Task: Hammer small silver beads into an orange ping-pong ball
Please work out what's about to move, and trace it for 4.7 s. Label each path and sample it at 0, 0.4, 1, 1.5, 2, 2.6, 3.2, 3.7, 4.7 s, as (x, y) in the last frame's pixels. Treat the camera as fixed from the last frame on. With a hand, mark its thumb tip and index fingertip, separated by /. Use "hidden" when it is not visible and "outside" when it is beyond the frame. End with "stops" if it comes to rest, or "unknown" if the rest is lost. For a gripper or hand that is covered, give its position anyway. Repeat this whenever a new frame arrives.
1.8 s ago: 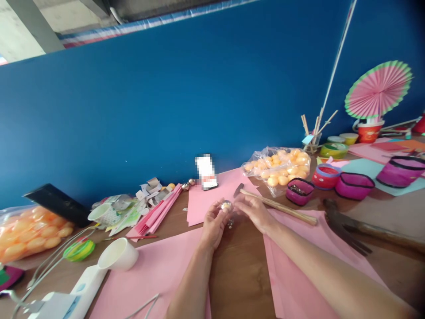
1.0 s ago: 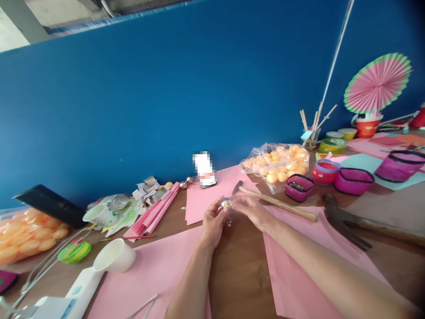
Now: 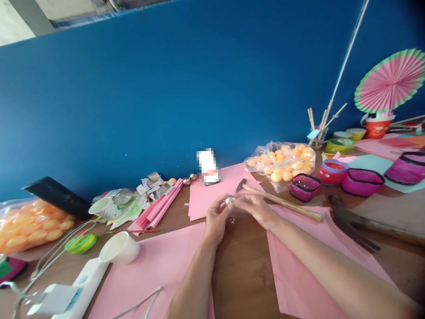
left hand: (232, 206)/(226, 193) (232, 206)/(227, 194) (233, 206)/(229, 195) (233, 206)/(229, 195) (230, 204)/(228, 195) (228, 203)/(228, 197) (230, 205)/(227, 197) (227, 203)/(228, 198) (217, 198)/(220, 198)

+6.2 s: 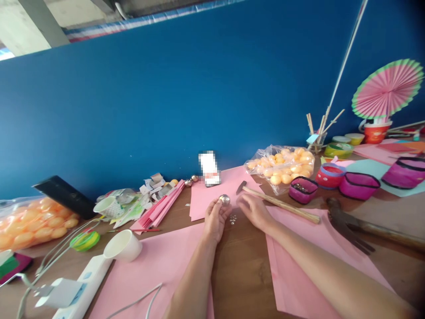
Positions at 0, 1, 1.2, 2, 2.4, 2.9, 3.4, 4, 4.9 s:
left hand: (221, 200)/(222, 199) (231, 205)/(227, 197) stops

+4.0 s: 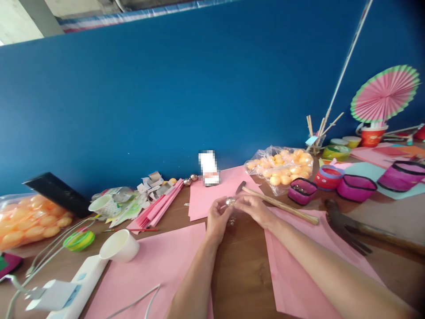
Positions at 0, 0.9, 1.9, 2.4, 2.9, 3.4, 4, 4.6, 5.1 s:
silver-studded ping-pong ball: (230, 202) (230, 202) (231, 202) (231, 203) (232, 204) (232, 203) (230, 204) (218, 201) (221, 201)
left hand: (232, 206)/(227, 198) (233, 207)/(227, 198) (233, 207)/(229, 199) (234, 208)/(228, 199) (235, 208)/(230, 199) (234, 205)/(229, 199) (230, 203)/(229, 198) (214, 200)/(221, 199) (216, 199)/(217, 193)
right hand: (236, 204)/(233, 205) (236, 205)/(232, 204) (237, 205)/(237, 205) (237, 205)/(234, 198) (237, 205)/(234, 198) (238, 203)/(234, 197) (236, 207)/(231, 198) (238, 206)/(234, 204) (242, 214)/(235, 214)

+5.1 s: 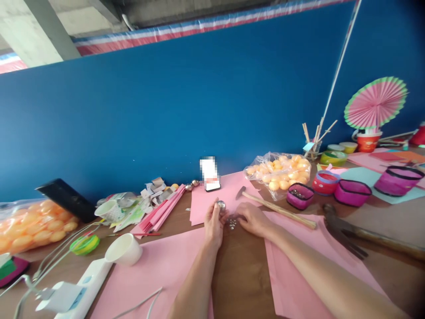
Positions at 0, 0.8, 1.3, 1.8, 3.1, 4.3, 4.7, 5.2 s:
small hammer with light wooden handle: (276, 208) (276, 208) (276, 208) (276, 208) (268, 213) (260, 208) stops
right hand: (241, 218)/(235, 219) (236, 216)/(236, 216) (236, 210)/(235, 212) (240, 214)/(235, 213) (247, 204)/(247, 203) (247, 204)/(238, 194) stops

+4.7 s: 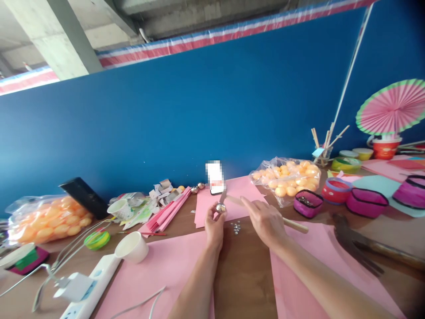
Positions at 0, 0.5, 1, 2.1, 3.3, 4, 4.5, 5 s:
left hand: (225, 212)/(217, 202) (222, 208)/(219, 203) (217, 206)/(221, 206) (223, 209)/(215, 201) (224, 215)/(218, 203) (223, 211)/(215, 202) stops

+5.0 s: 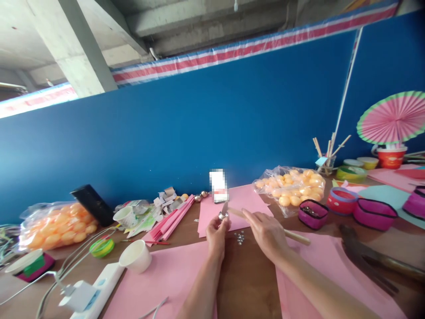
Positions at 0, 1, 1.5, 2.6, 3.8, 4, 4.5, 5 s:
silver-studded ping-pong ball: (223, 216) (220, 215) (221, 216) (223, 214) (232, 218) (233, 218) (233, 218) (237, 221)
small hammer with light wooden handle: (267, 226) (267, 223) (267, 224) (281, 224) stops
left hand: (227, 217)/(226, 214) (217, 214)/(224, 214) (218, 215)/(225, 215) (222, 216)/(222, 215) (233, 221)/(228, 210) (233, 221)/(228, 211) (235, 221)/(229, 211) (240, 225)/(235, 214)
right hand: (252, 219)/(245, 208) (252, 219)/(244, 208) (251, 220)/(244, 209) (258, 217)/(251, 213) (245, 223)/(246, 228) (244, 223)/(245, 228) (246, 221)/(244, 221) (245, 221)/(244, 223)

